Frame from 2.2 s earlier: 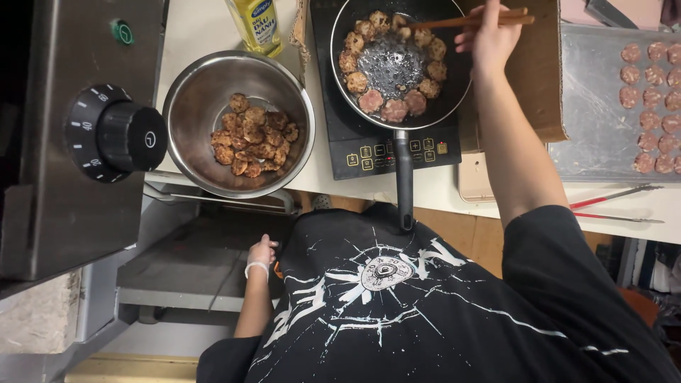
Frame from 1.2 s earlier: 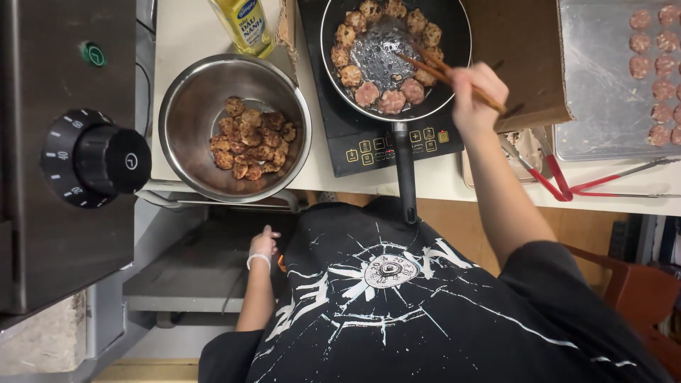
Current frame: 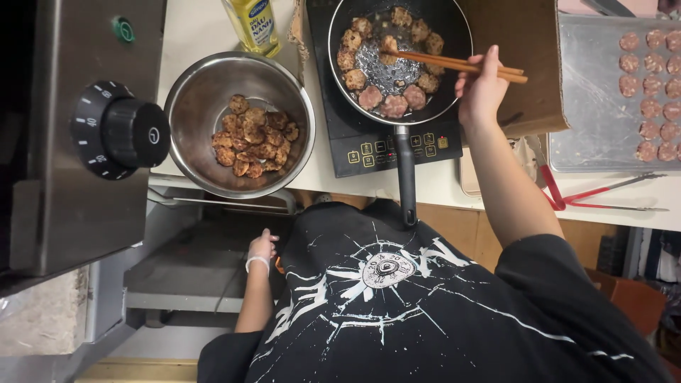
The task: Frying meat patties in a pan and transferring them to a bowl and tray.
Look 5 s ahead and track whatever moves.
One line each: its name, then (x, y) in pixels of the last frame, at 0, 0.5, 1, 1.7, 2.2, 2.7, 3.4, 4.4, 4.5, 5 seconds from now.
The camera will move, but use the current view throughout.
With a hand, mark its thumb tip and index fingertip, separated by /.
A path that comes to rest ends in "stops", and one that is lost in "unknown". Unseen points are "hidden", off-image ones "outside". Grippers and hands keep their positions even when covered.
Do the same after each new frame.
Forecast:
wooden chopsticks: (458, 65) (448, 99) (449, 97) (440, 95) (433, 101) (442, 102) (461, 74) (390, 139) (473, 98) (416, 64)
browned meat patty: (389, 47) (391, 65) (393, 68) (390, 67) (388, 66) (389, 67) (394, 48) hidden hidden hidden
left hand: (266, 228)/(277, 239) (265, 231)/(276, 242) (265, 230)/(275, 241) (266, 229)/(276, 240) (265, 230)/(276, 240) (265, 230)/(276, 241) (266, 229)/(276, 239) (265, 236)/(276, 247) (266, 240)/(277, 250) (264, 242)/(275, 251)
right hand: (499, 48)/(475, 61) (448, 97)/(441, 104) (461, 93)/(449, 100) (454, 92)/(442, 100) (447, 100)/(436, 107) (448, 98)/(442, 101) (495, 63)/(466, 73) (407, 129)/(394, 134) (512, 84)/(479, 100) (409, 66)/(414, 63)

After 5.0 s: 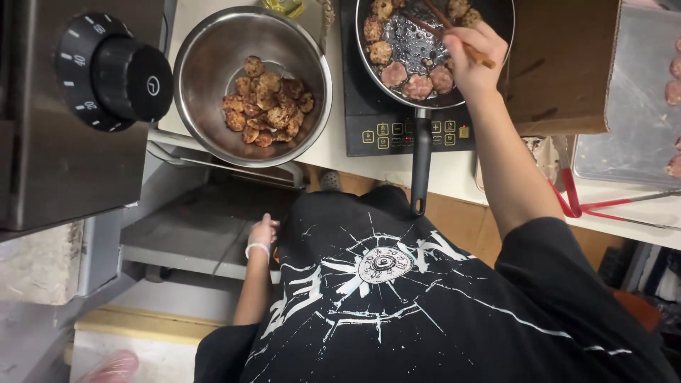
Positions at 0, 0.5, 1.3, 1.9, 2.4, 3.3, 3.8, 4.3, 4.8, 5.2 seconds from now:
wooden chopsticks: (452, 35) (451, 9) (505, 21) (473, 107) (406, 38) (491, 143) (495, 167) (505, 173) (502, 173) (514, 113)
left hand: (266, 213)/(278, 224) (266, 216)/(279, 226) (263, 206)/(274, 218) (269, 194)/(278, 206) (267, 225)/(280, 236) (271, 200)/(279, 214) (278, 205)/(287, 217) (285, 234)/(296, 244) (290, 220)/(297, 230) (288, 214)/(295, 226)
right hand: (444, 36)/(450, 33) (442, 8)/(445, 10) (533, 11)/(510, 23) (507, 108)/(482, 110) (396, 56)/(401, 47) (525, 153)/(504, 152) (528, 175)/(505, 173) (533, 182)/(513, 180) (530, 178)/(511, 175) (530, 113)/(515, 114)

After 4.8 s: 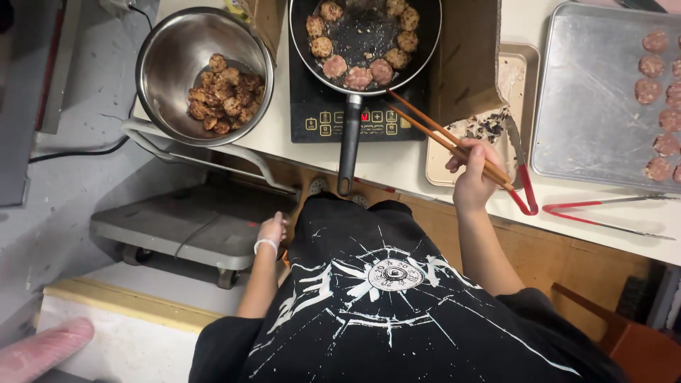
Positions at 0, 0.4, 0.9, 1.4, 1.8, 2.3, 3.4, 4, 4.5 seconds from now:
wooden chopsticks: (452, 143) (453, 77) (440, 36) (451, 53) (427, 46) (431, 31) (449, 46) (442, 62) (431, 58)
browned meat patty: (408, 40) (408, 40) (408, 40) (418, 30) (413, 23) (420, 16) (417, 26) (404, 29) (397, 15)
left hand: (279, 211)/(286, 222) (278, 206)/(284, 218) (271, 197)/(278, 210) stops
right hand: (480, 146)/(464, 145) (466, 74)/(455, 78) (442, 27)/(441, 32) (453, 47)/(449, 51) (413, 55)/(418, 47) (426, 32)/(427, 32) (452, 40)/(448, 46) (435, 62)/(437, 60) (424, 62)/(426, 59)

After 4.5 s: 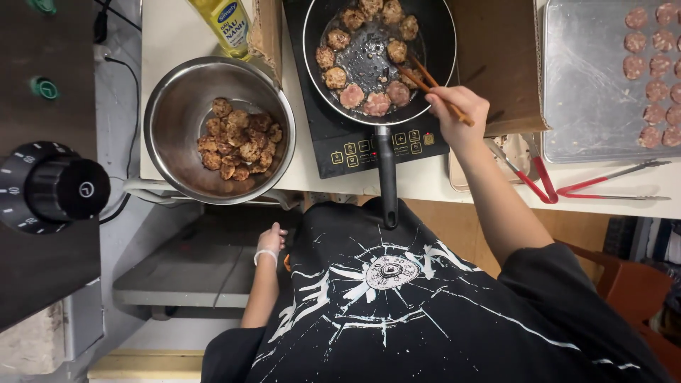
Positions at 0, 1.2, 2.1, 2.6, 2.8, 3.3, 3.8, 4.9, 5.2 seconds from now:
wooden chopsticks: (437, 91) (446, 96) (438, 109) (437, 88) (460, 80) (441, 102) (442, 128) (431, 120) (422, 101)
browned meat patty: (397, 50) (421, 60) (415, 54) stops
browned meat patty: (410, 78) (410, 78) (398, 69) (393, 62) (394, 74) (407, 76) (417, 78) stops
meat patty with one pink side: (398, 93) (398, 93) (398, 93) (398, 93) (398, 93) (398, 93) (398, 93) (397, 77) (390, 55)
right hand: (430, 96)/(432, 92) (442, 96)/(441, 95) (429, 124)/(434, 114) (435, 94)/(436, 95) (479, 62)/(464, 75) (437, 105)/(440, 102) (432, 133)/(435, 124) (427, 147)/(429, 136) (417, 127)/(420, 117)

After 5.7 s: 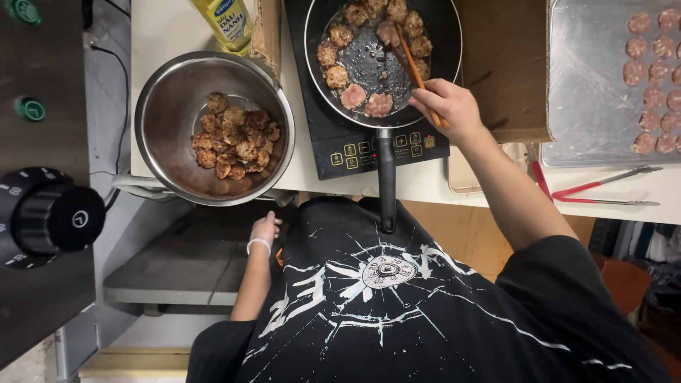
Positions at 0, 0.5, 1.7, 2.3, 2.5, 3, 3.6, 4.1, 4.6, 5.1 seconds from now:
wooden chopsticks: (417, 77) (452, 67) (449, 74) (420, 66) (428, 69) (402, 75) (424, 79) (428, 79) (403, 77) (383, 90)
meat patty with one pink side: (388, 33) (384, 34) (384, 34) (348, 42) (347, 43) (361, 52) (363, 53) (355, 53) (336, 53) (340, 55)
right hand: (411, 102)/(416, 94) (457, 64)/(451, 65) (459, 68)/(452, 69) (437, 59)/(427, 62) (441, 65)/(431, 68) (400, 73)/(401, 74) (430, 75)/(425, 77) (437, 71)/(432, 72) (417, 74)/(411, 78) (387, 90)/(387, 90)

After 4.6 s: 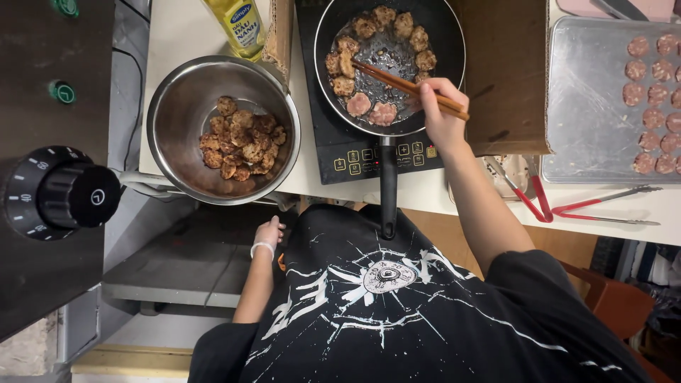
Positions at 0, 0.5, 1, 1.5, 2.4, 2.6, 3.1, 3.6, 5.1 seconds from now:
wooden chopsticks: (410, 88) (390, 100) (394, 108) (394, 104) (392, 90) (420, 87) (444, 94) (450, 110) (435, 142)
meat patty with one pink side: (347, 63) (351, 65) (358, 65) (354, 70) (364, 69) (394, 80) (405, 95) (413, 107) (419, 109)
right hand: (424, 87)/(418, 90) (394, 100)/(394, 100) (394, 113)/(395, 110) (398, 104)/(398, 102) (390, 90)/(392, 88) (416, 84)/(417, 86) (444, 84)/(443, 89) (449, 100)/(451, 106) (439, 139)/(439, 144)

